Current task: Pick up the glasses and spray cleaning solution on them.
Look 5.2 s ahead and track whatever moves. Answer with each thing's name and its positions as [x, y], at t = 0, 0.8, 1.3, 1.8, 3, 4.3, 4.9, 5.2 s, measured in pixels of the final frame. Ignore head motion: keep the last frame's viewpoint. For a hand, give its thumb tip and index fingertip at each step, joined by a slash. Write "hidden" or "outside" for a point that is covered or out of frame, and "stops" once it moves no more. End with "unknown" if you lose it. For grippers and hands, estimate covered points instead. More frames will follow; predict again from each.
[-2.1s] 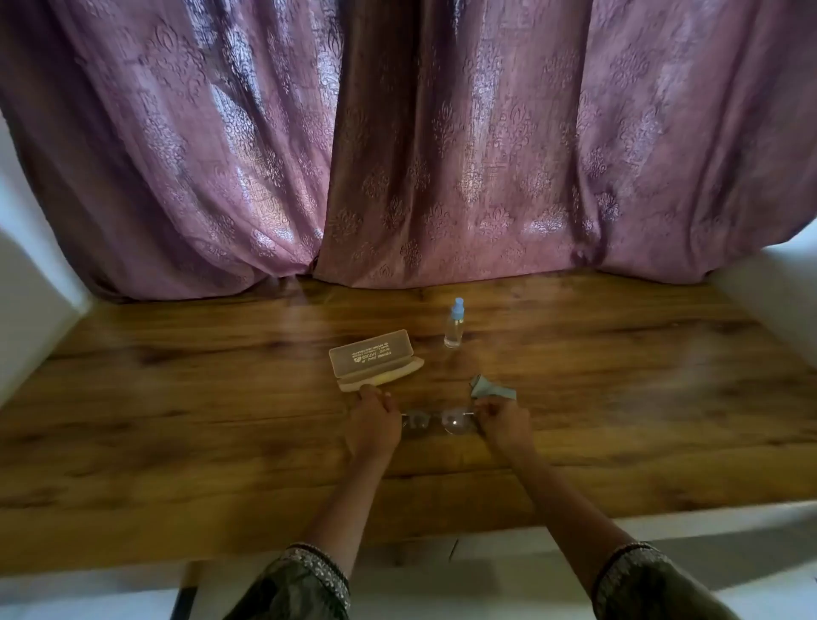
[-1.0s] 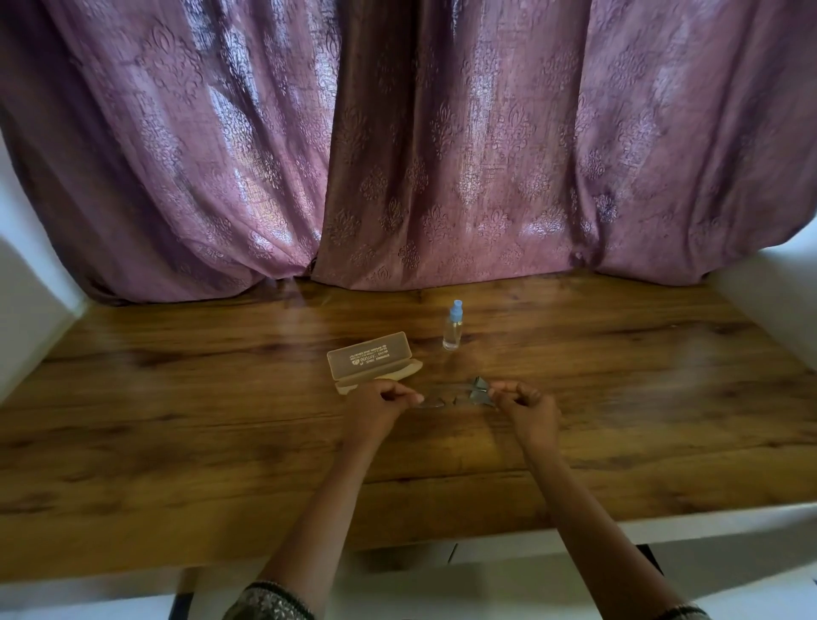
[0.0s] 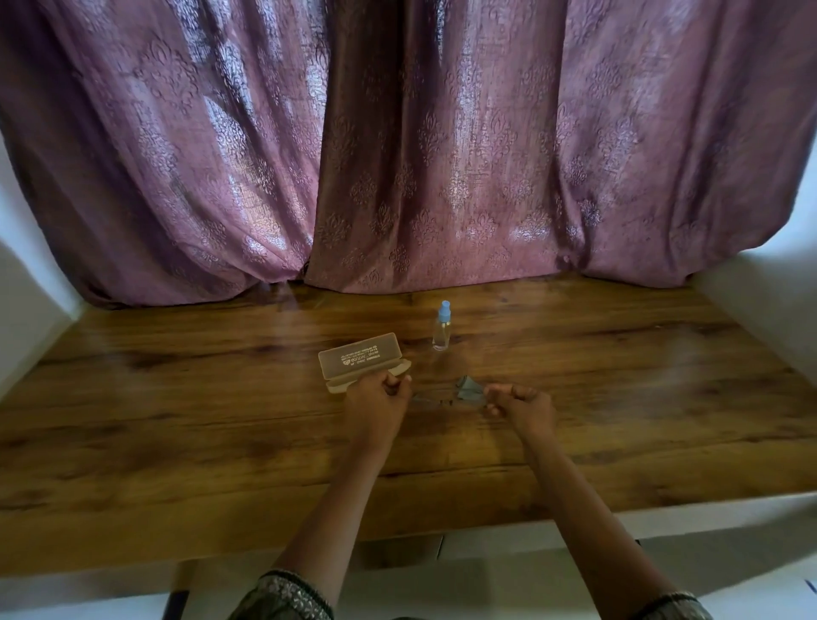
thin-framed eyeglasses: [446, 398] [442, 395] [439, 390] [438, 381] [385, 303] [416, 314] [439, 332] [443, 334]
small clear spray bottle with blue top: [442, 327] [442, 327] [442, 327] [442, 327] [436, 322] [455, 354] [441, 362] [440, 360]
left hand: [405, 376]/[402, 390] [396, 372]/[394, 384] [390, 371]/[384, 368] [398, 373]/[396, 387] [346, 303]/[351, 323] [375, 312]/[378, 331] [396, 330]/[402, 346] [400, 330]/[405, 345]
right hand: [488, 393]/[485, 392] [476, 379]/[480, 397] [485, 366]/[483, 373] [481, 352]/[481, 358] [441, 330]/[446, 326] [453, 359]/[450, 359] [426, 361]/[434, 322] [426, 362]/[434, 318]

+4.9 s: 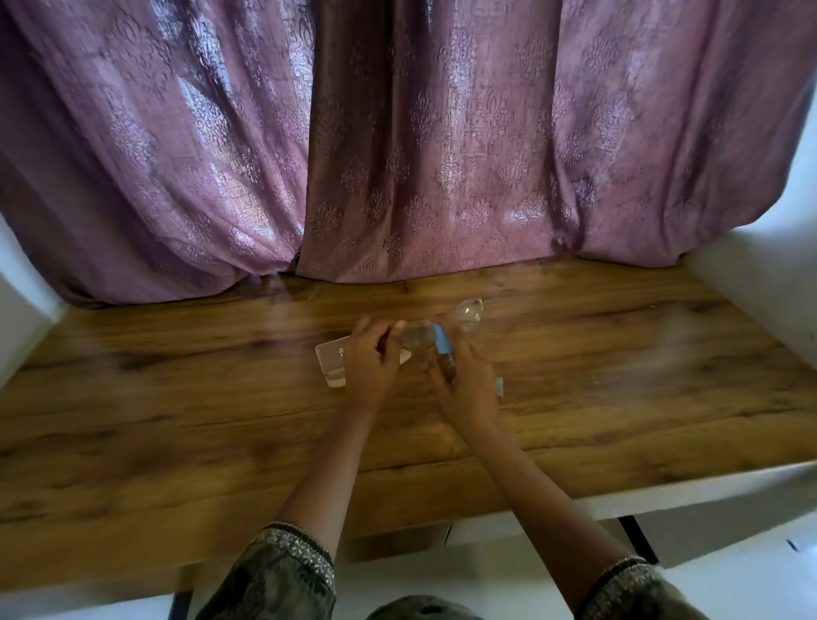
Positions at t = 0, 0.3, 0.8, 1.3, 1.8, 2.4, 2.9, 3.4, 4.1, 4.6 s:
thin-framed eyeglasses: [440, 322] [445, 324] [449, 327] [440, 327] [441, 326] [439, 324] [433, 323] [412, 303] [399, 301] [403, 301]
small clear spray bottle with blue top: [446, 354] [444, 351] [447, 357] [480, 338] [483, 340] [482, 337] [478, 342] [473, 337] [442, 351] [442, 352]
small grey-green cleaning cloth: [499, 386] [499, 386] [499, 386] [499, 386] [499, 386] [499, 386] [499, 386] [499, 386] [499, 386] [462, 365]
left hand: [397, 322]/[403, 338] [401, 322]/[406, 337] [406, 326]/[412, 340] [396, 322]/[401, 343] [395, 322]/[400, 344] [390, 319]/[399, 340] [385, 320]/[392, 336] [366, 304]/[372, 324] stops
right hand: [429, 353]/[436, 313] [429, 353]/[436, 308] [433, 362]/[436, 318] [467, 339]/[475, 290] [473, 341]/[478, 296] [466, 337]/[474, 295] [461, 340]/[474, 303] [465, 338]/[467, 328] [438, 357]/[444, 345] [455, 370]/[470, 346]

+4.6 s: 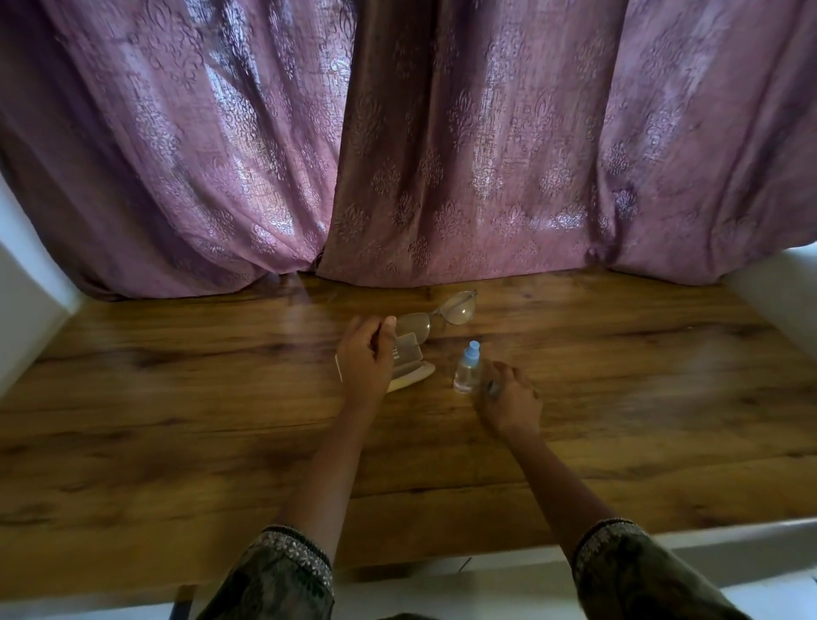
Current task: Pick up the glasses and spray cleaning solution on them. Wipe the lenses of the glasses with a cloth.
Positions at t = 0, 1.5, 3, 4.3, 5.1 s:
thin-framed eyeglasses: [434, 316] [464, 331] stops
small grey-green cleaning cloth: [494, 389] [484, 416] [472, 444] [497, 417] [500, 431]
left hand: [388, 317]/[392, 337] [412, 329]/[419, 351] [410, 330]/[417, 356] [413, 332]/[419, 350] [410, 329]/[414, 345]
right hand: [481, 388]/[497, 362] [435, 358]/[431, 344] [436, 372]/[430, 361] [447, 349]/[441, 336] [453, 356]/[453, 340]

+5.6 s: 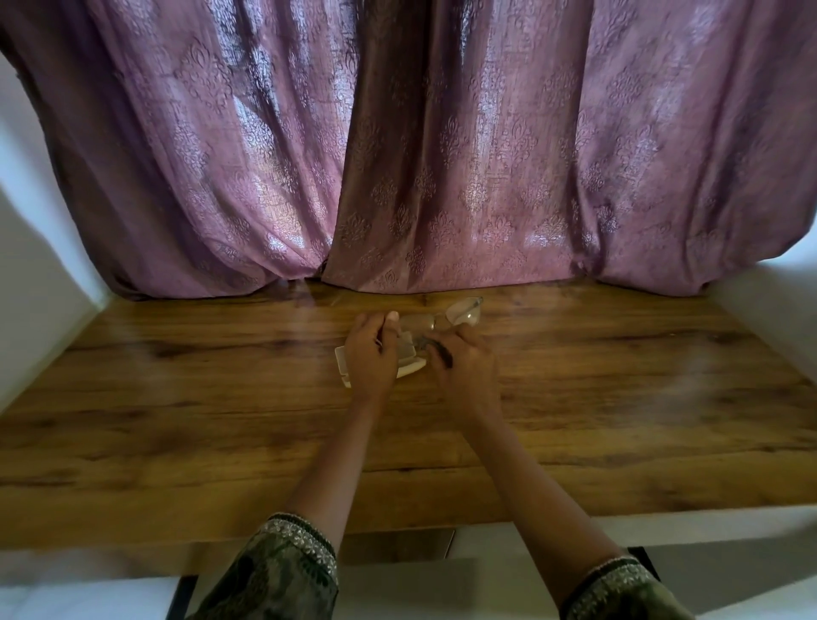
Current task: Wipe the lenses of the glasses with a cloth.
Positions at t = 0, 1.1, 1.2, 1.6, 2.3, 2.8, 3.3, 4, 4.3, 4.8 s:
small grey-green cleaning cloth: [433, 348] [428, 335] [412, 334] [424, 329] [421, 351] [458, 316] [454, 310] [473, 314] [457, 310] [452, 316]
left hand: [391, 313]/[398, 332] [390, 313]/[397, 332] [391, 313]/[398, 333] [391, 312]/[399, 333] [388, 317]/[394, 340] [386, 313]/[393, 335] [385, 304]/[394, 328] [382, 296]/[388, 321] [384, 297]/[390, 320] [388, 299]/[394, 324]
right hand: [429, 346]/[424, 330] [429, 326]/[424, 317] [416, 326]/[411, 321] [427, 320]/[427, 314] [431, 345]/[428, 336] [463, 314]/[464, 304] [458, 312]/[454, 301] [474, 321]/[472, 310] [458, 315]/[457, 303] [454, 315]/[453, 301]

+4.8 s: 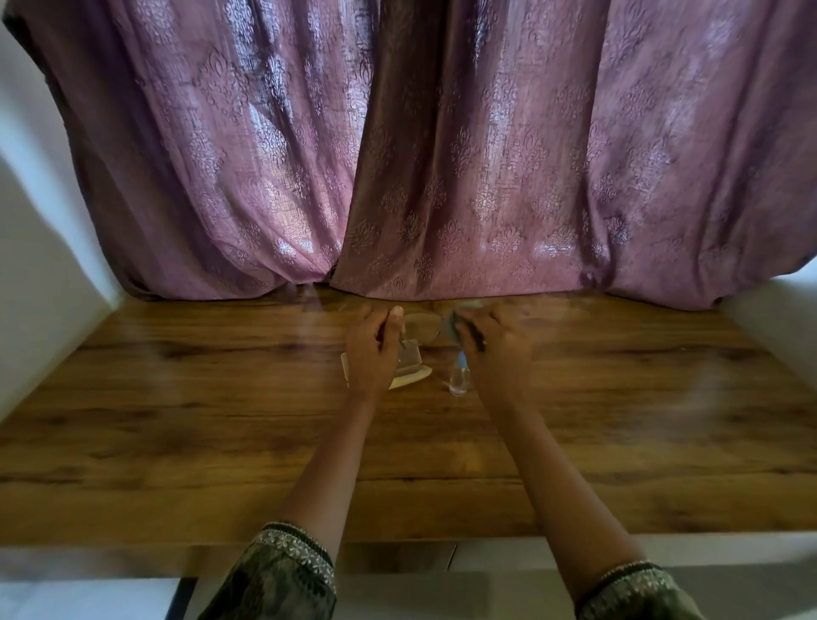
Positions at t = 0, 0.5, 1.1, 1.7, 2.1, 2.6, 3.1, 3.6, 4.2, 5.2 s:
thin-framed eyeglasses: [444, 318] [444, 318] [444, 320] [440, 322] [437, 325] [430, 325] [431, 325] [431, 322] [429, 324] [408, 323]
small grey-green cleaning cloth: [460, 326] [464, 323] [455, 336] [464, 345] [451, 335] [442, 339] [447, 334] [448, 327] [447, 347] [500, 424]
left hand: [396, 307]/[401, 332] [394, 307]/[400, 331] [394, 308]/[397, 334] [387, 311]/[390, 335] [388, 311]/[392, 335] [384, 311]/[388, 337] [383, 311]/[386, 335] [382, 307]/[387, 333] [377, 310]/[384, 334] [354, 311]/[361, 336]
right hand: [461, 325]/[460, 311] [466, 326]/[465, 310] [464, 344]/[462, 325] [469, 346]/[468, 331] [457, 338]/[456, 324] [453, 338]/[450, 324] [454, 336]/[451, 323] [456, 333]/[451, 316] [459, 349]/[453, 332] [510, 424]/[510, 416]

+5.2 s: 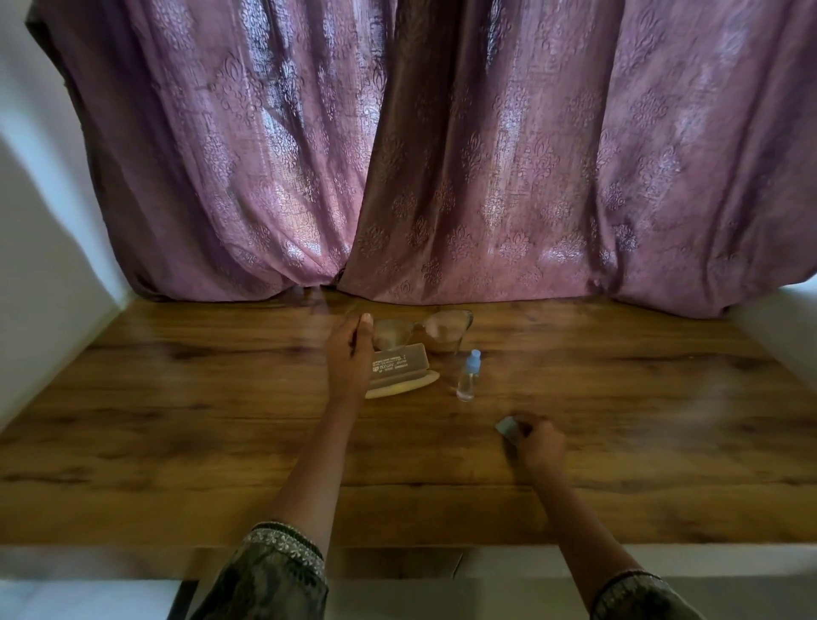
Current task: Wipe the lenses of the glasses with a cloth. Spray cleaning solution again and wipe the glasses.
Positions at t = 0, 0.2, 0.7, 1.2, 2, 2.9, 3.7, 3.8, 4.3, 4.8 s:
thin-framed eyeglasses: [419, 329] [410, 323] [395, 320] [428, 305] [433, 315] [413, 316] [423, 321] [431, 319] [460, 329] [471, 328]
small clear spray bottle with blue top: [468, 376] [468, 376] [468, 376] [468, 376] [468, 376] [469, 372] [481, 366] [483, 361] [469, 361] [466, 352]
left hand: [365, 315]/[373, 340] [360, 311]/[369, 337] [360, 313]/[369, 334] [394, 295]/[401, 282] [418, 307]/[420, 295] [392, 312]/[395, 304] [399, 316]/[400, 309] [402, 317]/[404, 309] [419, 330]/[422, 318] [426, 326]/[429, 314]
right hand: [518, 431]/[518, 422] [519, 388]/[523, 382] [496, 319]/[484, 320] [512, 306]/[507, 301] [517, 304]/[507, 298] [469, 378]/[479, 358] [480, 362]/[480, 357] [480, 358]/[478, 363] [463, 355]/[468, 327] [446, 354]/[459, 310]

